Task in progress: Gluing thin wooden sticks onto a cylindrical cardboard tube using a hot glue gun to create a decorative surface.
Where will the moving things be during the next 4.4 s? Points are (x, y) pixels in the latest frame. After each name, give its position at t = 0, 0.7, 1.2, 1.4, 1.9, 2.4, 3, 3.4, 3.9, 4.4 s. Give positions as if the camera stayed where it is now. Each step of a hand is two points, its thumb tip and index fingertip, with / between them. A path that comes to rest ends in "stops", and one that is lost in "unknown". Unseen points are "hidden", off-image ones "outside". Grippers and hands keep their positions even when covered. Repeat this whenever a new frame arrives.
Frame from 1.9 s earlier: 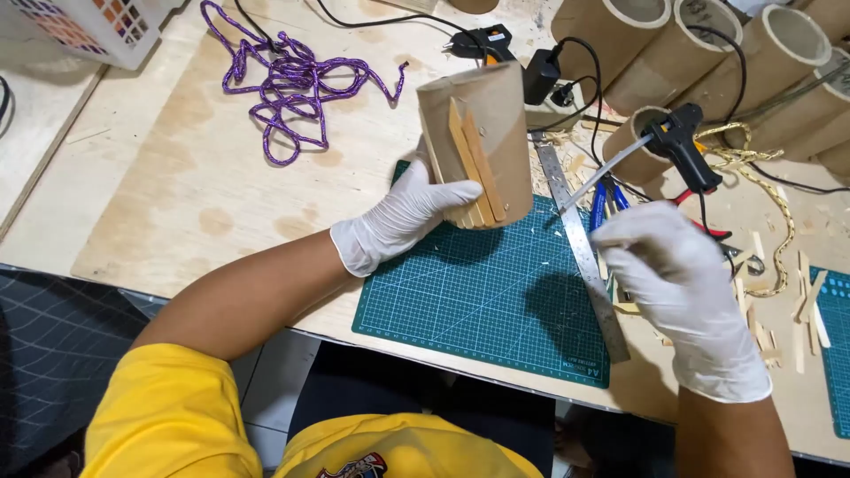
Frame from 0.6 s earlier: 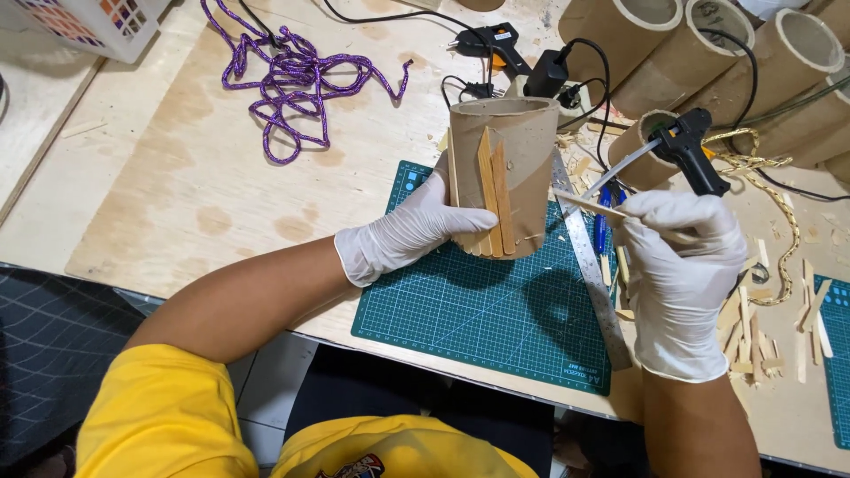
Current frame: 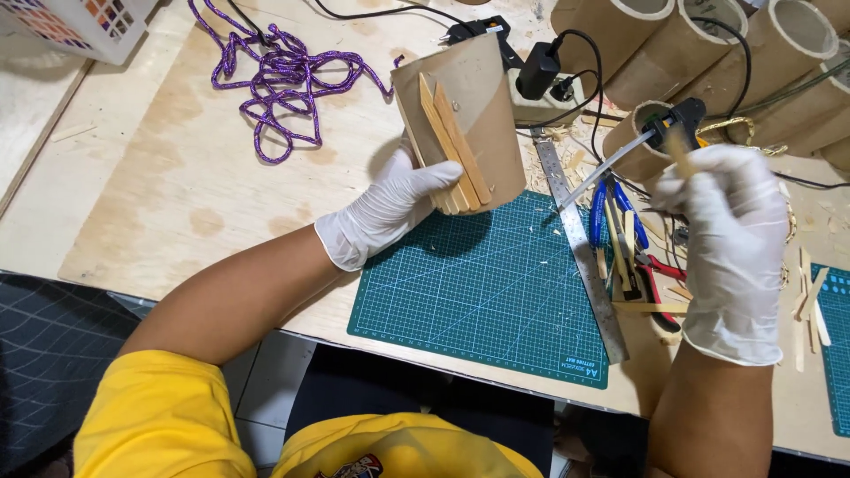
cardboard tube decorated with sticks: (460, 126) (481, 182) (481, 153) (499, 178) (507, 188) (504, 189) (503, 191) (505, 192) (506, 184) (502, 170)
long pointed wooden stick: (680, 153) (643, 177) (606, 203) (603, 215) (541, 210) (528, 210) (522, 213) (516, 214) (518, 205) (516, 185)
left hand: (456, 166)/(450, 123) (443, 229)/(499, 172) (467, 200)/(479, 146) (484, 220)/(487, 160) (490, 223)/(492, 164) (491, 227)/(494, 169) (491, 232)/(494, 168) (492, 232)/(494, 165) (490, 226)/(486, 158) (498, 227)/(471, 137)
right hand: (688, 169)/(689, 160) (622, 208)/(643, 156) (577, 232)/(658, 126) (584, 240)/(654, 139) (542, 222)/(569, 142) (530, 214)/(544, 139) (519, 215)/(535, 144) (516, 216)/(529, 142) (563, 199)/(548, 167) (538, 214)/(502, 190)

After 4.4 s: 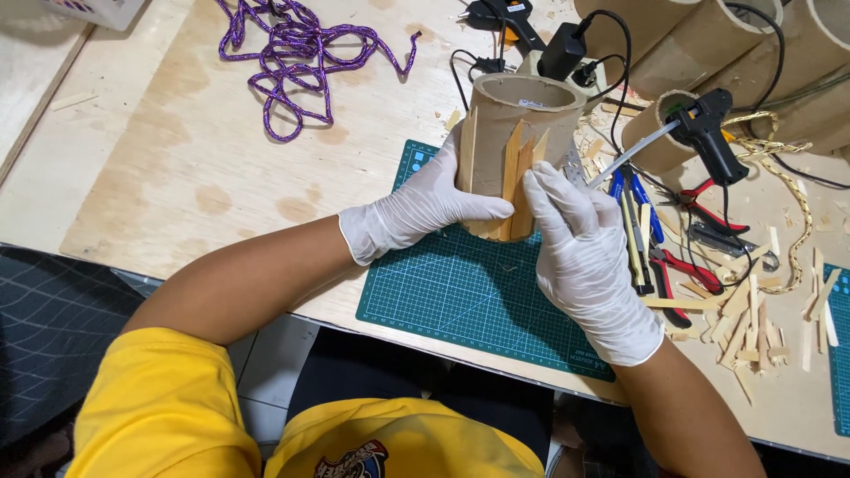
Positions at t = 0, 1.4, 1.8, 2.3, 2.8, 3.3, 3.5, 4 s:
cardboard tube decorated with sticks: (518, 157) (514, 145) (522, 140) (515, 161) (508, 158) stops
long pointed wooden stick: (534, 173) (532, 188) (557, 167) hidden hidden hidden hidden hidden
left hand: (513, 216)/(487, 122) (508, 221)/(481, 103) (451, 118)/(494, 85) (485, 208)/(492, 110) (393, 48)/(405, 35) (339, 281)/(342, 279) (356, 262)/(359, 254) (374, 277)/(368, 275)
right hand: (556, 204)/(521, 177) (513, 215)/(574, 154) (538, 196)/(580, 132) (548, 213)/(582, 135) (650, 253)/(631, 249) (671, 380)/(662, 372) (668, 372)/(662, 361) (662, 366)/(662, 356)

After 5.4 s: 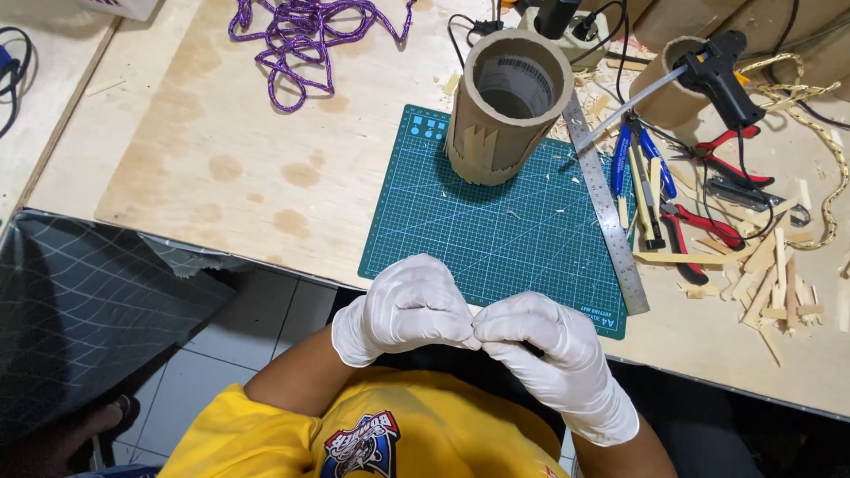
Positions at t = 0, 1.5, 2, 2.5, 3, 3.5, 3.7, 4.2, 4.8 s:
cardboard tube decorated with sticks: (505, 109) (505, 109) (505, 109) (505, 109) (507, 104) (486, 86) (489, 84) (482, 83) (488, 92)
long pointed wooden stick: hidden hidden hidden hidden hidden (513, 89) (507, 85) (485, 88) (497, 107)
black hot glue gun with long glue stick: (720, 77) (720, 77) (720, 77) (720, 77) (720, 77) (715, 65) (736, 56) (643, 139) (610, 170)
left hand: (473, 337)/(474, 344) (486, 353)/(479, 342) (482, 342)/(485, 337) (480, 187)/(412, 80) (532, 165)/(477, 59) (479, 111)/(476, 69) (471, 104)/(472, 68) (473, 107)/(477, 77) (491, 128)/(478, 79)
right hand: (485, 340)/(482, 331) (491, 358)/(476, 343) (511, 345)/(507, 345) (628, 255)/(633, 240) (742, 143)/(756, 99) (711, 103)/(738, 70) (728, 98)/(738, 63) (620, 183)/(602, 153) (610, 203)/(585, 171)

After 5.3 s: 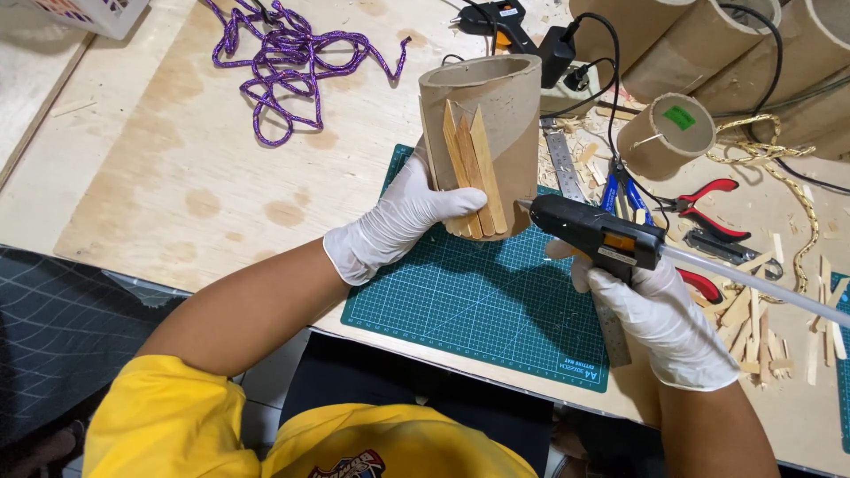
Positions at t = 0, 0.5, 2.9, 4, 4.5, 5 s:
black hot glue gun with long glue stick: (599, 236) (592, 240) (592, 242) (593, 245) (593, 246) (579, 253)
right hand: (595, 271)/(571, 226) (588, 276)/(565, 235) (582, 278)/(566, 255) (581, 281)/(577, 265) (587, 287)/(583, 262) (578, 280)/(573, 258)

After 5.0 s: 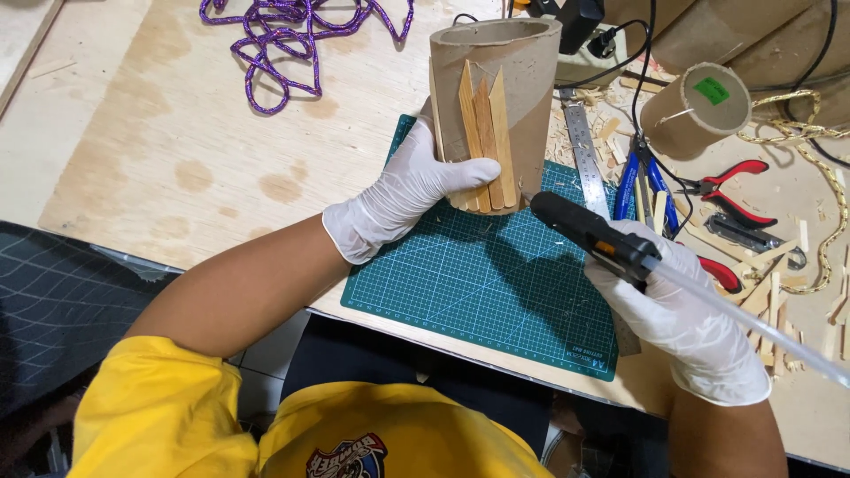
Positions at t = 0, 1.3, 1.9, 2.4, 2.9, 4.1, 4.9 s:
cardboard tube decorated with sticks: (493, 117) (483, 99) (492, 118) (491, 119) (493, 123) (493, 125) (496, 130)
long pointed wooden stick: (503, 138) (486, 123) (495, 143) (502, 140) (504, 140) (504, 144) (506, 152)
black hot glue gun with long glue stick: (598, 238) (749, 96) stops
left hand: (495, 168)/(474, 102) (492, 148)/(474, 86) (503, 169)/(488, 96) (493, 166)/(483, 106) (493, 168)/(479, 111) (493, 169)/(478, 108) (494, 176)/(484, 111)
right hand: (596, 266)/(591, 243) (785, 208)/(767, 192) (621, 262)/(626, 236) (627, 267)/(626, 232) (628, 279)/(619, 257) (638, 293)/(617, 268) (623, 298)/(622, 277)

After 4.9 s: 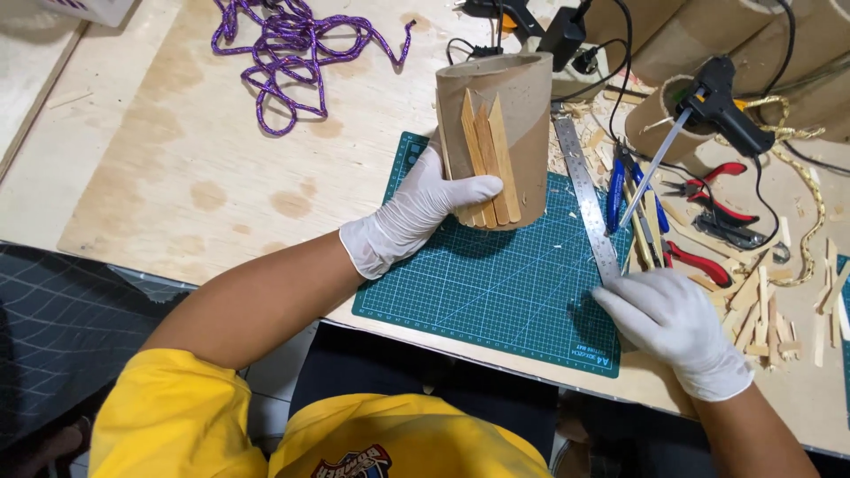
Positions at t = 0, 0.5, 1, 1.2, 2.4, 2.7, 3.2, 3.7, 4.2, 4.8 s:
long pointed wooden stick: (505, 161) (503, 158) (497, 153) (497, 152) (507, 166) (512, 173) (513, 171) (506, 153) (497, 147) (496, 146)
short notched wooden stick piece: hidden hidden (559, 219) (556, 216) (540, 199) (536, 200) (535, 195) (526, 192) (520, 183) (520, 179)
left hand: (496, 181)/(482, 125) (494, 179)/(484, 129) (504, 172)/(472, 111) (509, 170)/(478, 109) (514, 187)/(485, 121) (516, 192)/(485, 123) (520, 189)/(487, 120) (498, 167)/(491, 126) (506, 160)/(479, 115) (501, 163)/(471, 119)
right hand: (620, 298)/(617, 277) (652, 178)/(666, 143) (569, 214)/(556, 209) (566, 213)/(550, 216) (555, 183)/(555, 176) (550, 183)/(543, 181) (553, 190)/(540, 169) (571, 246)/(540, 206) (524, 223)/(531, 185) (528, 214)/(525, 180)

